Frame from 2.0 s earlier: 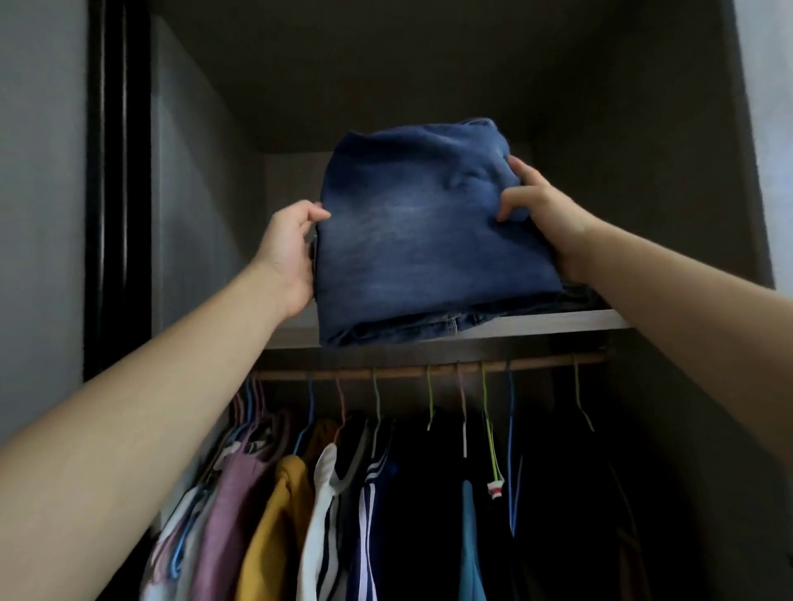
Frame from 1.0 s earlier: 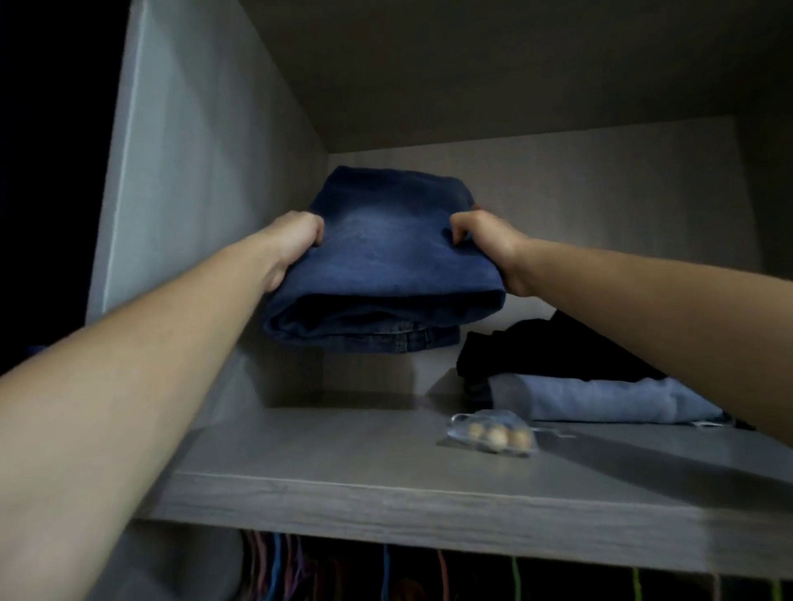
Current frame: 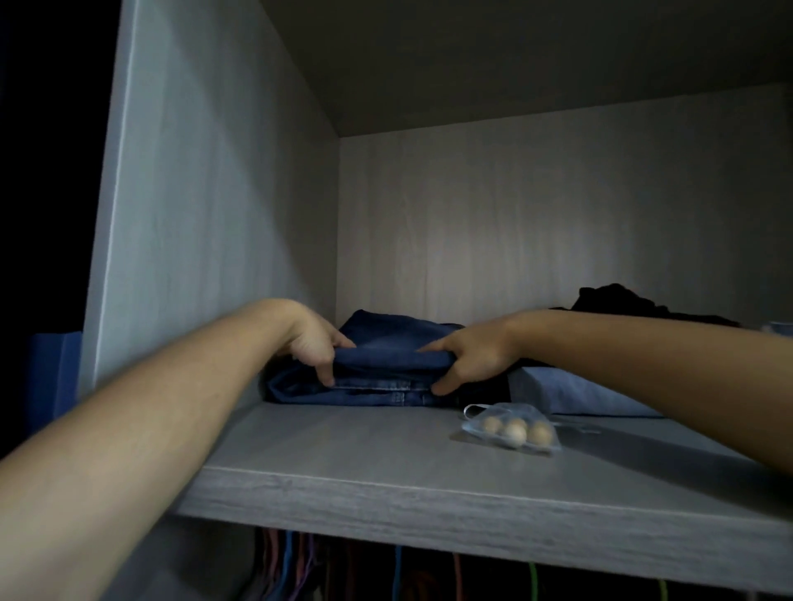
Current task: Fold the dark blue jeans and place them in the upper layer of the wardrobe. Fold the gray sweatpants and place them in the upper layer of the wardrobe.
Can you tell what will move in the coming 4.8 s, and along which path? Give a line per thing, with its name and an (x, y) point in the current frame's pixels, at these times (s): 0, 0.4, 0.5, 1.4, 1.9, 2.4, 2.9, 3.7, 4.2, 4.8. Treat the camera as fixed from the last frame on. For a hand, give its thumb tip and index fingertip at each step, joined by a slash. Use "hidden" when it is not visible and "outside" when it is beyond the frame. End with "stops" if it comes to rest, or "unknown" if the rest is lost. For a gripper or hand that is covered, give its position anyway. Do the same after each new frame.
left hand: (326, 387)/(357, 363) (328, 278)/(340, 241) (346, 264)/(342, 226) unknown
right hand: (434, 392)/(416, 361) (467, 266)/(471, 233) (492, 262)/(498, 224) unknown

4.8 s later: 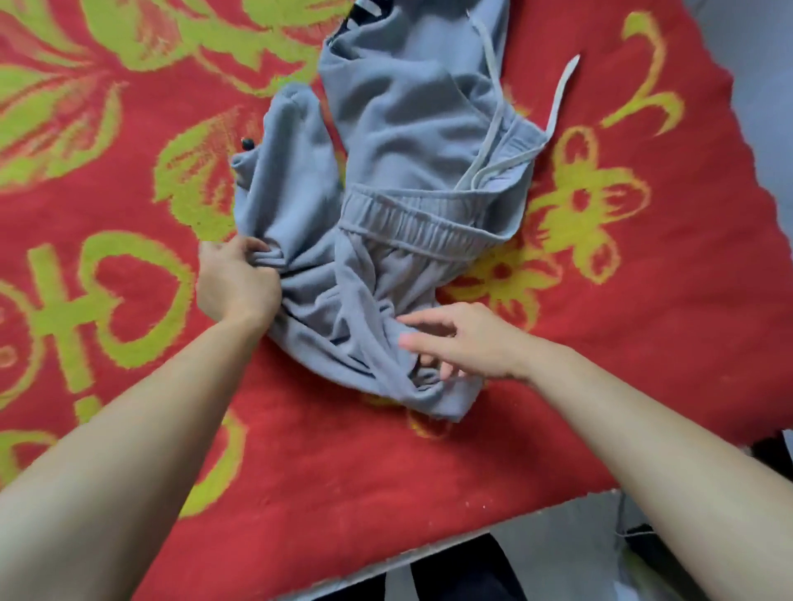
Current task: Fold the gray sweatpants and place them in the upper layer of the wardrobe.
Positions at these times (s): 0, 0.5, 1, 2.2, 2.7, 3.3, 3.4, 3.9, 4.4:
gray sweatpants: (384, 229) (389, 226) (373, 261) hidden hidden hidden hidden hidden hidden
left hand: (252, 268)/(262, 246) (385, 253)/(359, 167) (336, 347)/(330, 304) unknown
right hand: (402, 346)/(395, 340) (476, 288)/(468, 276) (496, 305)/(482, 249) unknown

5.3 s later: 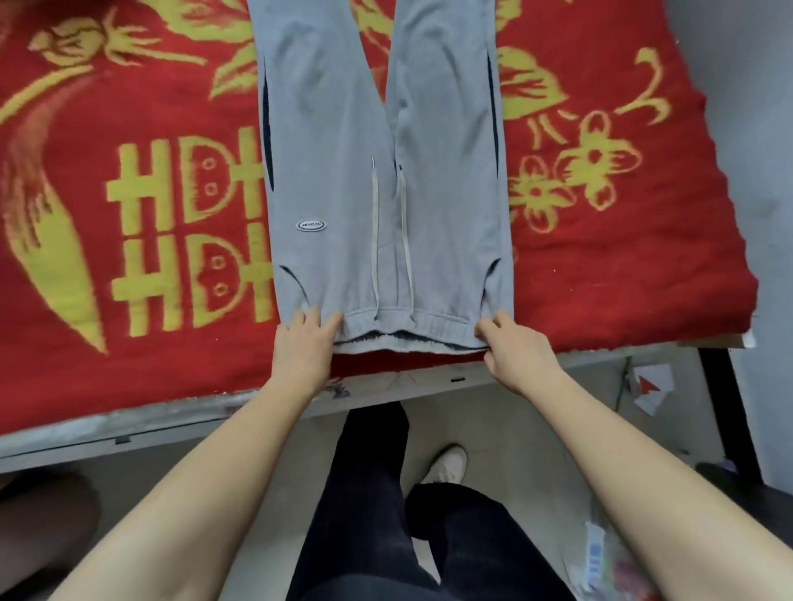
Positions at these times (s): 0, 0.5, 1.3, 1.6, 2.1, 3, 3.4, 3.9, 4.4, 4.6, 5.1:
gray sweatpants: (387, 186) (393, 263) (393, 266) (392, 264) (394, 267) (352, 230) (343, 250) (343, 237) (354, 258) (350, 250) (345, 218)
left hand: (309, 357)/(331, 317) (353, 382)/(349, 372) (336, 375)/(345, 367) (347, 383)/(349, 375) (469, 328)/(468, 326) (354, 333)/(350, 322) (305, 352)/(304, 341) (312, 337)/(298, 343) (329, 378)/(315, 381) (308, 331)/(296, 320) (316, 198)/(310, 204)
right hand: (492, 348)/(486, 331) (459, 381)/(472, 376) (461, 369)/(454, 356) (459, 384)/(450, 372) (518, 267)/(521, 257) (362, 200)/(354, 203) (290, 232)/(287, 234) (380, 277)/(407, 268) (404, 331)/(421, 329) (409, 279)/(427, 257) (348, 127)/(349, 129)

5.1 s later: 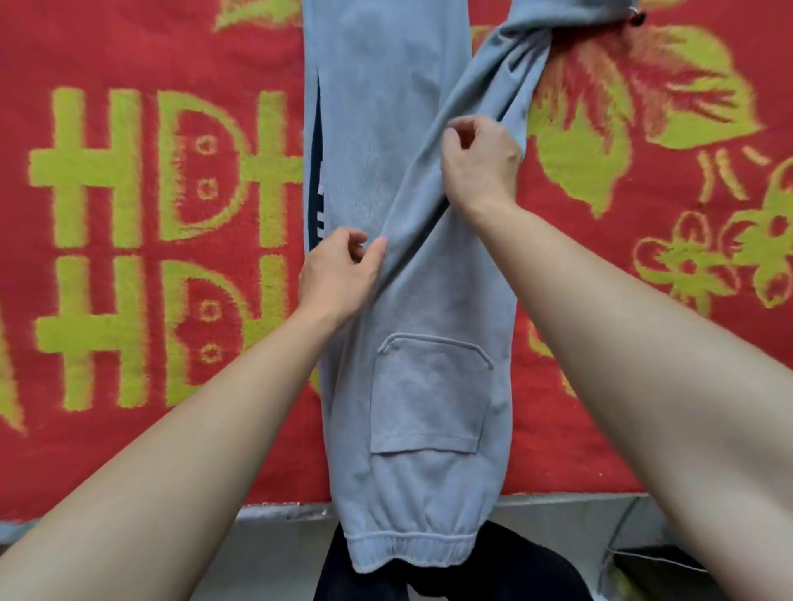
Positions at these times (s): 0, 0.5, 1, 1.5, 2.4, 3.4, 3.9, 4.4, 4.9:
gray sweatpants: (415, 266) (405, 234) (392, 211) (394, 158) (397, 127) (404, 267) (413, 316) (438, 431) (459, 461)
left hand: (381, 236)/(365, 237) (342, 215)/(346, 220) (310, 222)/(308, 222) (333, 76)/(291, 34) (332, 76)/(296, 38) (351, 341)/(323, 303) (367, 446)/(323, 449) (372, 572)/(361, 568) outside
right hand: (453, 127)/(448, 127) (395, 23)/(392, 5) (332, 58)/(333, 41) (440, 1)/(438, 21) outside (442, 336)/(468, 285) (438, 479)/(472, 467) (482, 573)/(482, 544) outside/(524, 571)

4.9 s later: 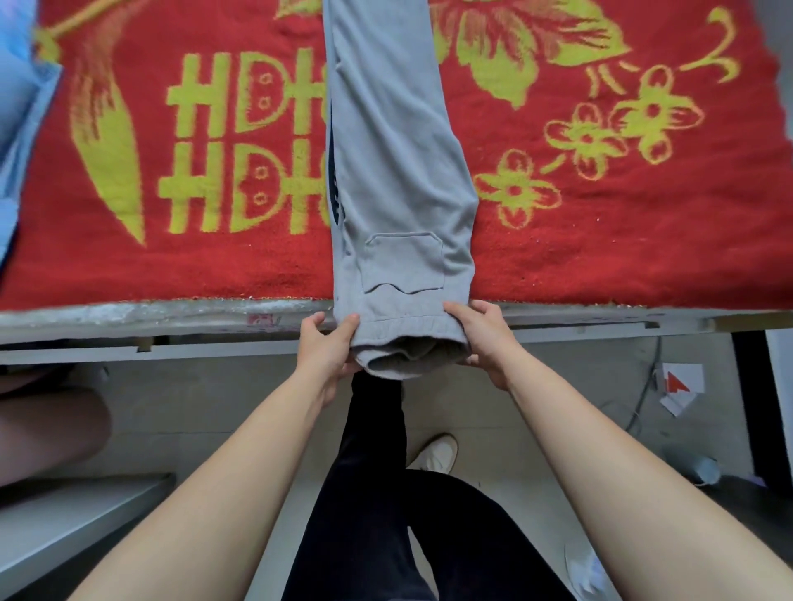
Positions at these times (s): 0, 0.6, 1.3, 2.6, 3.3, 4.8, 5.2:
gray sweatpants: (399, 186) (393, 158) (392, 162) (399, 213) (396, 170) (392, 157) (392, 161)
left hand: (355, 316)/(331, 316) (356, 193)/(334, 196) (356, 167)/(339, 172) (368, 356)/(376, 327) (350, 172)/(343, 158) (334, 100)/(312, 111) (355, 59)/(336, 74)
right hand: (444, 302)/(459, 302) (436, 174)/(447, 185) (426, 160)/(440, 159) (457, 343)/(432, 310) (438, 156)/(445, 141) (430, 86)/(451, 89) (404, 53)/(414, 63)

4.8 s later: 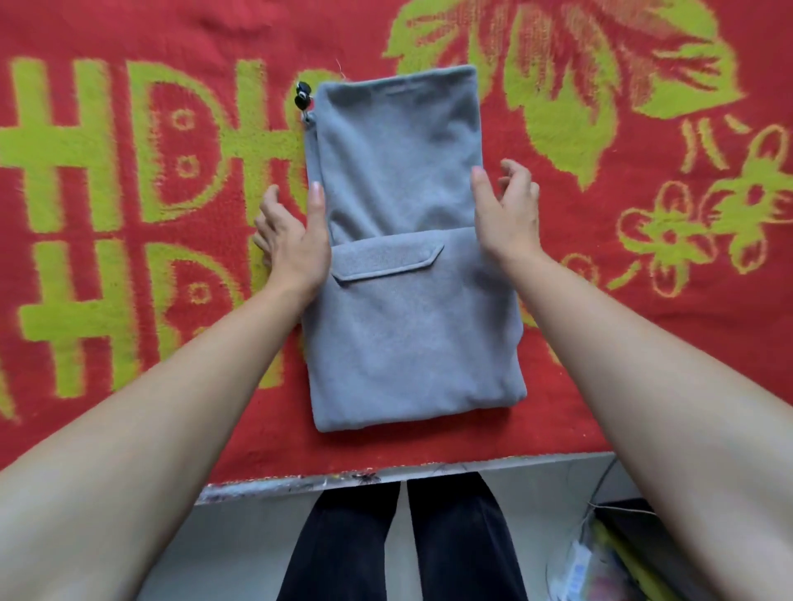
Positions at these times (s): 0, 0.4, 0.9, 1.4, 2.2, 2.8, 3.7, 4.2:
gray sweatpants: (406, 266) (405, 266) (411, 318) (411, 322) (404, 326) (387, 320) hidden hidden
left hand: (315, 190)/(276, 189) (346, 107)/(309, 112) (331, 348)/(349, 322) (368, 288)/(346, 246) (369, 337)/(353, 334) (283, 334)/(289, 311) unknown
right hand: (475, 173)/(500, 165) (431, 103)/(442, 110) (528, 317)/(492, 268) (457, 295)/(481, 249) (452, 330)/(466, 315) (483, 305)/(471, 277) unknown

